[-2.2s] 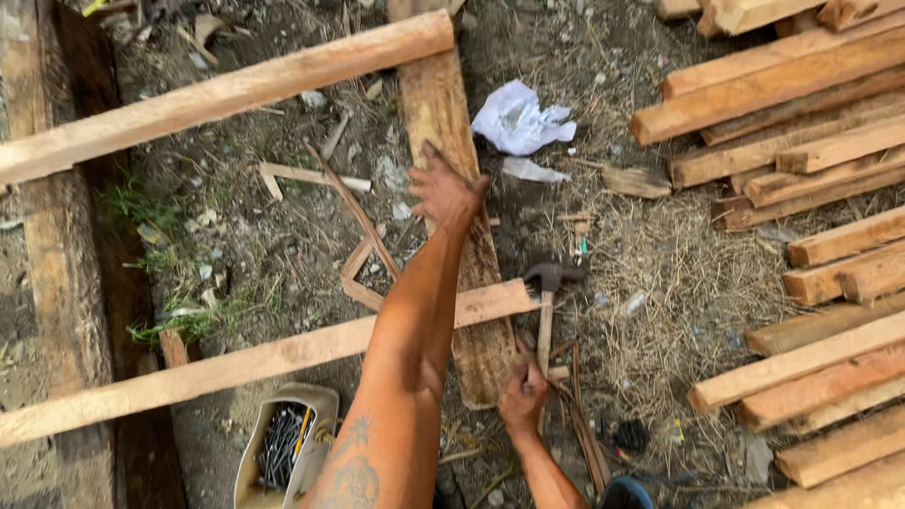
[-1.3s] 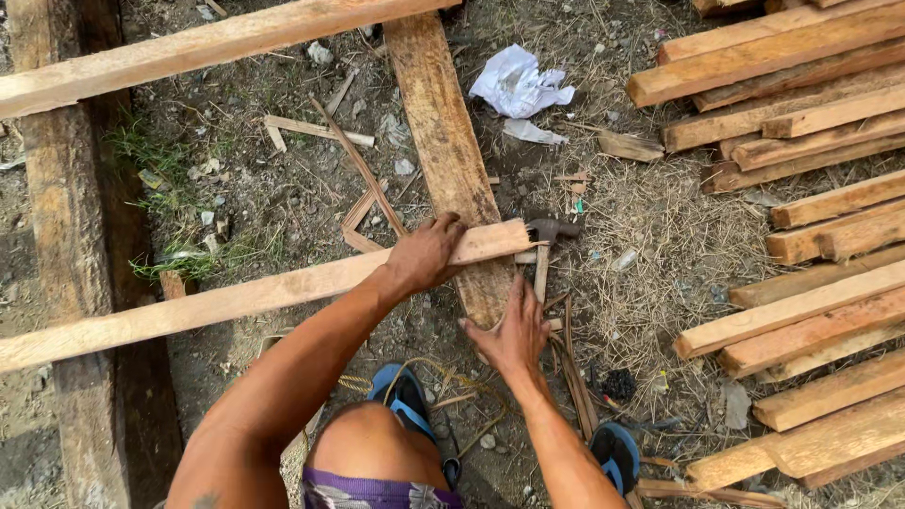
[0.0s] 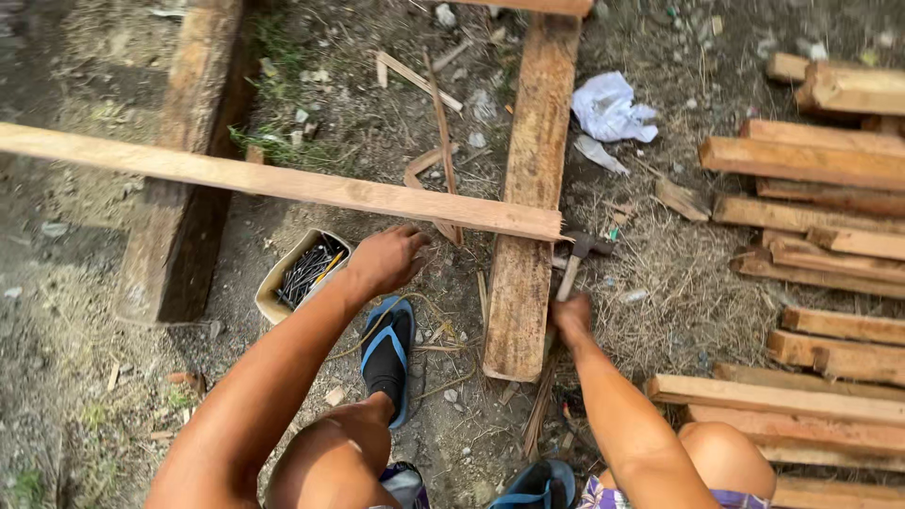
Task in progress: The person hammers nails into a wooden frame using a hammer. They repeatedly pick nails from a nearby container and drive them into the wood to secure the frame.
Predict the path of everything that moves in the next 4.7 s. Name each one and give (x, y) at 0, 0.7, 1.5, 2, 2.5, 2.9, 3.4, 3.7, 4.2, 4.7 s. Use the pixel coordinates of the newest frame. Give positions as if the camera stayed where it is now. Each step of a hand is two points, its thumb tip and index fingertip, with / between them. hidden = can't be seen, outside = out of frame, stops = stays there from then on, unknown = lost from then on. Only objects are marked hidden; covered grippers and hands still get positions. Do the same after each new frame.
claw hammer with wooden handle: (573, 269) (498, 251) (523, 258) (590, 279) (592, 283) (601, 268) (594, 262) (595, 265) (605, 207) (642, 191)
steel nail: hidden hidden hidden hidden (523, 182) (508, 187) (513, 182) (512, 186) (518, 188) (527, 203)
left hand: (423, 260)/(428, 241) (308, 254)/(312, 256) (322, 247)/(319, 252) (473, 187)/(500, 170) (523, 186)/(526, 178) (513, 188)/(514, 181) (517, 188)/(518, 181) (521, 193)/(518, 187) (522, 195)/(521, 188) (525, 206)/(527, 200)
right hand: (553, 300)/(566, 295) (484, 283)/(496, 275) (507, 278)/(518, 279) (580, 285)/(572, 288) (590, 294)/(577, 287) (595, 275)/(580, 276) (588, 272)/(574, 274) (592, 280)/(591, 280) (589, 247)/(599, 232) (595, 224)/(589, 238)

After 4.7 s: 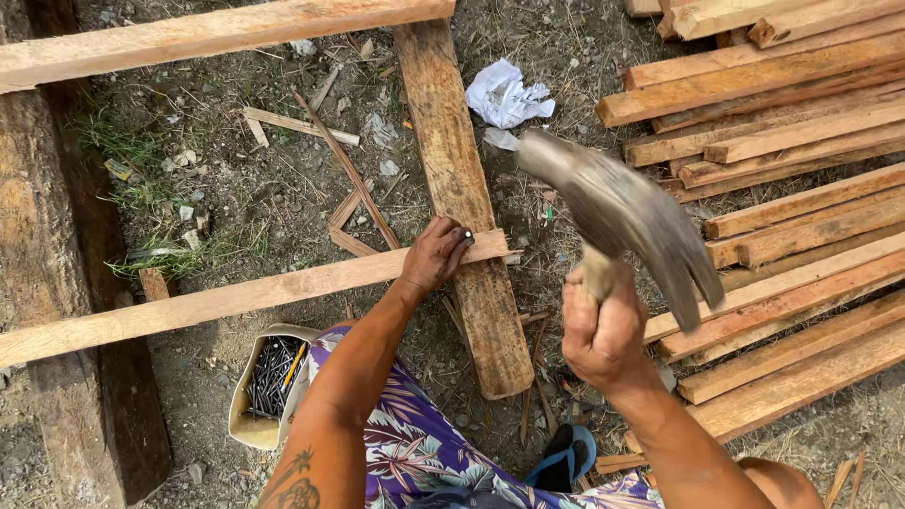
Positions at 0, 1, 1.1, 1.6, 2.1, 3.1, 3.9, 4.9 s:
claw hammer with wooden handle: (604, 254) (553, 297) (551, 294) (523, 326) (557, 271) (526, 270) (532, 323) (537, 297)
long pale wooden slat: (254, 294) (247, 308) (256, 302) (278, 281) (265, 267) (282, 259) (270, 273) (269, 295)
left hand: (466, 240)/(465, 233) (448, 277)/(428, 243) (453, 276)/(427, 246) (446, 281)/(426, 249) (448, 276)/(429, 248) (440, 276)/(425, 245) (444, 277)/(430, 244) (454, 269)/(432, 233)
right hand: (567, 290)/(564, 300) (548, 305)/(542, 308) (543, 310)/(538, 317) (520, 343)/(527, 338) (556, 280)/(542, 287) (526, 275)/(519, 287) (534, 326)/(546, 319) (538, 305)/(549, 296)

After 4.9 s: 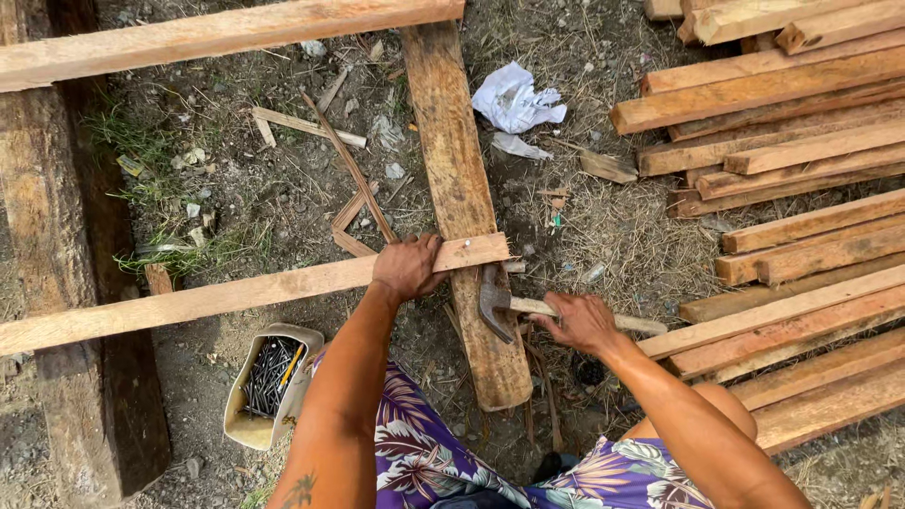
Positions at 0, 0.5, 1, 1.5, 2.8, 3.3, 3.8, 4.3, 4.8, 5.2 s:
claw hammer with wooden handle: (537, 308) (744, 282) (799, 287) (810, 231) (535, 259) (588, 221) (714, 228) (558, 280) (533, 274) (545, 251)
long pale wooden slat: (254, 291) (245, 288) (238, 288) (240, 295) (265, 282) (250, 281) (246, 272) (254, 282) (255, 270) (244, 269)
left hand: (452, 274)/(433, 236) (452, 275)/(431, 245) (450, 275)/(430, 243) (455, 276)/(433, 247) (450, 275)/(439, 243) (453, 262)/(433, 230) (453, 260)/(431, 227) (439, 262)/(421, 222) (442, 255)/(418, 231) (441, 254)/(417, 231)
right hand: (538, 316)/(550, 308) (680, 307)/(652, 297) (650, 321)/(629, 310) (758, 279)/(703, 274) (544, 269)/(537, 278) (589, 255)/(575, 269) (700, 258)/(665, 252) (552, 285)/(539, 289) (532, 275)/(523, 285) (544, 261)/(542, 261)

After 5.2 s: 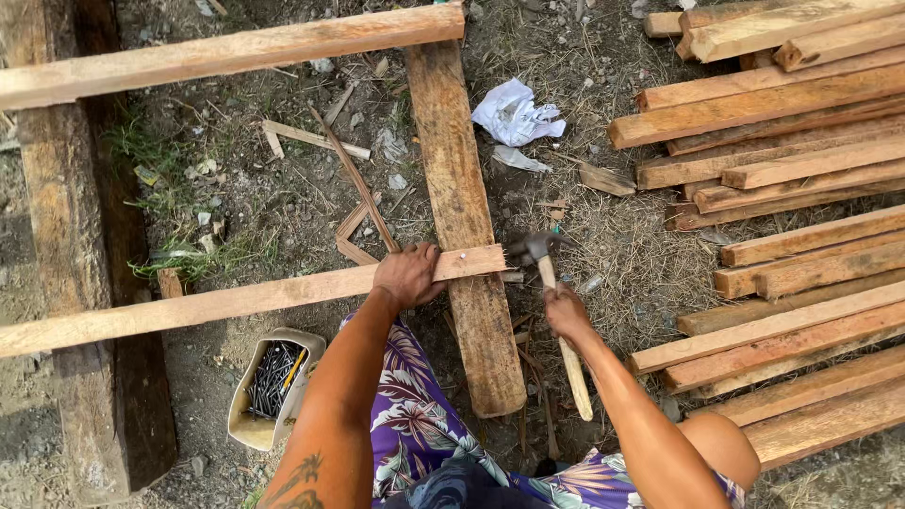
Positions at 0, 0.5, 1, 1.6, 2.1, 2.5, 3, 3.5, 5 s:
claw hammer with wooden handle: (550, 283) (515, 300) (510, 295) (518, 282) (506, 296) (675, 298) (679, 299) (730, 340) (453, 274)
long pale wooden slat: (253, 298) (240, 294) (235, 291) (233, 285) (225, 290) (245, 285) (248, 289) (239, 280) (148, 299)
left hand: (447, 285)/(424, 262) (450, 287)/(437, 252) (450, 277)/(433, 246) (452, 274)/(431, 243) (455, 280)/(429, 240) (459, 277)/(430, 241) (457, 275)/(428, 245) (456, 271)/(425, 240) (287, 361)/(290, 357)
right hand: (549, 293)/(547, 293) (516, 318)/(523, 302) (509, 303)/(512, 297) (522, 312)/(520, 322) (500, 320)/(501, 317) (529, 315)/(531, 310) (554, 302)/(558, 300) (659, 334)/(711, 274) (459, 298)/(467, 295)

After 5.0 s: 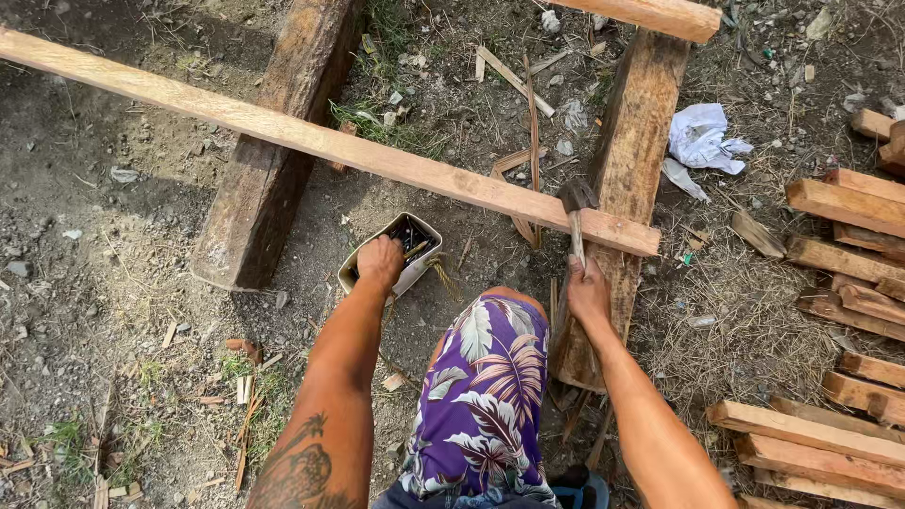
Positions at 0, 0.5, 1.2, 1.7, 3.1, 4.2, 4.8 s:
claw hammer with wooden handle: (577, 238) (586, 239) (648, 275) (791, 277) (696, 257) (677, 268) (702, 233)
long pale wooden slat: (328, 144) (328, 144) (328, 144) (328, 144) (435, 152) stops
steel nail: hidden hidden (566, 180) (664, 202) (645, 213) stops
left hand: (393, 251)/(393, 251) (380, 255)/(380, 260) (556, 185)/(557, 181) (653, 211)/(653, 206) (608, 237)/(606, 200) stops
right hand: (574, 259)/(577, 264) (581, 267)/(583, 281) (639, 299)/(629, 318) (766, 309)/(752, 308) (698, 278)/(690, 289) (679, 277)/(663, 288) (720, 252)/(700, 260)

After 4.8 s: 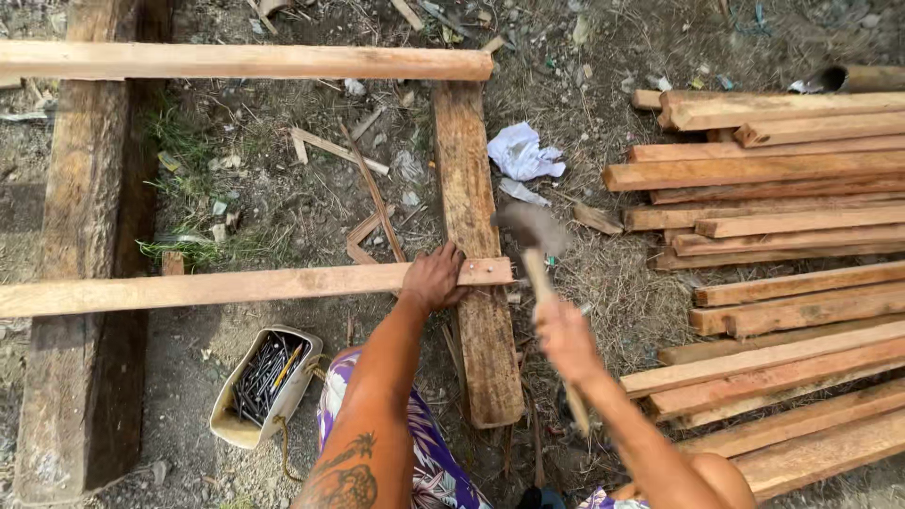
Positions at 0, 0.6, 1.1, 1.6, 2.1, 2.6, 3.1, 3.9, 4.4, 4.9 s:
claw hammer with wooden handle: (539, 276) (716, 203) (526, 297) (492, 299) (493, 303) (499, 295) (506, 302) (594, 291) (641, 285) (866, 291)
long pale wooden slat: (256, 284) (270, 279) (251, 289) (176, 306) stops
left hand: (471, 290)/(455, 254) (469, 288)/(451, 258) (466, 290)/(455, 253) (318, 337)/(309, 333) (310, 351)/(305, 354) (280, 360)/(282, 362) (286, 341)/(285, 348) (488, 258)/(490, 247) (488, 261)/(493, 251) (452, 270)/(448, 241)
right hand: (558, 292)/(547, 299) (689, 277)/(651, 283) (533, 324)/(530, 335) (501, 320)/(504, 323) (497, 320)/(500, 318) (502, 313)/(505, 313) (510, 315)/(509, 330) (594, 330)/(579, 331) (583, 317)/(572, 303) (786, 308)/(747, 301)

